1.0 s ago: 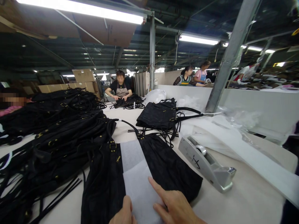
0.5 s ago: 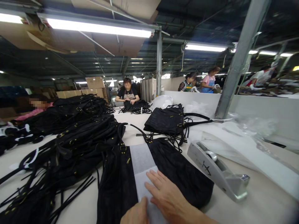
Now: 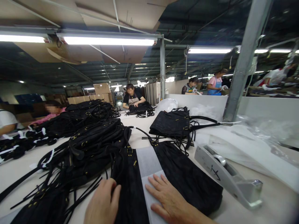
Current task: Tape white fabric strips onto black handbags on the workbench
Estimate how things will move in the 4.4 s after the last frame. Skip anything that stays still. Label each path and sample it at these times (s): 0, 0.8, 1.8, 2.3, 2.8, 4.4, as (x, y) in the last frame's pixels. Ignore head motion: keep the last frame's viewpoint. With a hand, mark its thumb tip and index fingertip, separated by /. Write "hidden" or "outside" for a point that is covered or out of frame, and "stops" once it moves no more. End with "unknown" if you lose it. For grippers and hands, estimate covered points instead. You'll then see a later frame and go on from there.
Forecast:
piece of clear tape: hidden hidden (243, 164) (260, 176) (254, 216) (158, 166)
left hand: (121, 188)/(122, 192) (136, 180)/(139, 177) unknown
right hand: (152, 211)/(145, 188) (152, 201)/(146, 183) (246, 165)/(248, 172) (260, 178)/(264, 182) (254, 221)/outside (159, 165)/(159, 166)

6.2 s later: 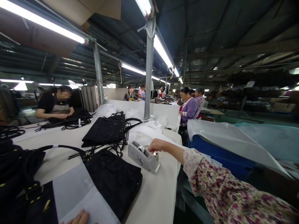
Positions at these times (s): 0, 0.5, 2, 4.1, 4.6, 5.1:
black handbag with gold buckles: (83, 193) (83, 193) (83, 193) (82, 207) (86, 187) (86, 170)
white fabric strip: (79, 196) (79, 196) (79, 196) (80, 208) (84, 195) (82, 171)
piece of clear tape: (89, 185) (89, 185) hidden (85, 191) hidden hidden
piece of clear tape: (149, 151) (152, 186) (67, 214) hidden hidden hidden
right hand: (152, 151)/(153, 152) (147, 186)/(148, 189) (67, 208)/(65, 205) unknown

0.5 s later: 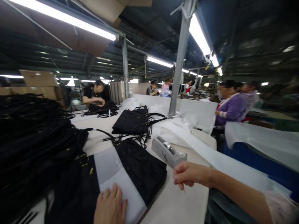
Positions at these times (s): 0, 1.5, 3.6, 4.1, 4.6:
black handbag with gold buckles: (112, 177) (112, 177) (112, 184) (117, 168) (116, 154)
white fabric strip: (114, 179) (114, 179) (111, 184) (116, 175) (114, 156)
piece of clear tape: (118, 167) hidden (114, 171) hidden hidden
piece of clear tape: (178, 185) (100, 185) hidden hidden hidden
left hand: (117, 202)/(118, 191) (120, 207)/(117, 192) (64, 181)/(62, 183) (113, 148)/(115, 147) (142, 165)/(150, 163)
right hand: (172, 183)/(173, 187) (100, 180)/(99, 177) unknown

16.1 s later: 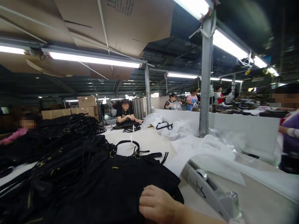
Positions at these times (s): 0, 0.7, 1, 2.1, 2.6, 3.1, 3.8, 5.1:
black handbag with gold buckles: (128, 190) (127, 199) (128, 207) (132, 211) (134, 198) (135, 190) (137, 191) (136, 192)
right hand: (142, 219)/(146, 219) outside outside outside unknown

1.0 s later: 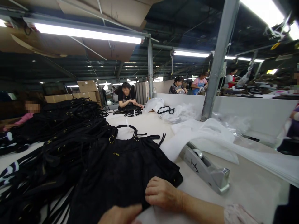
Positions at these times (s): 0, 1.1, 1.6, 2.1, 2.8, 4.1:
black handbag with gold buckles: (126, 177) (130, 180) (133, 170) (134, 165) (137, 166) (136, 167)
right hand: (148, 202)/(148, 203) outside unknown

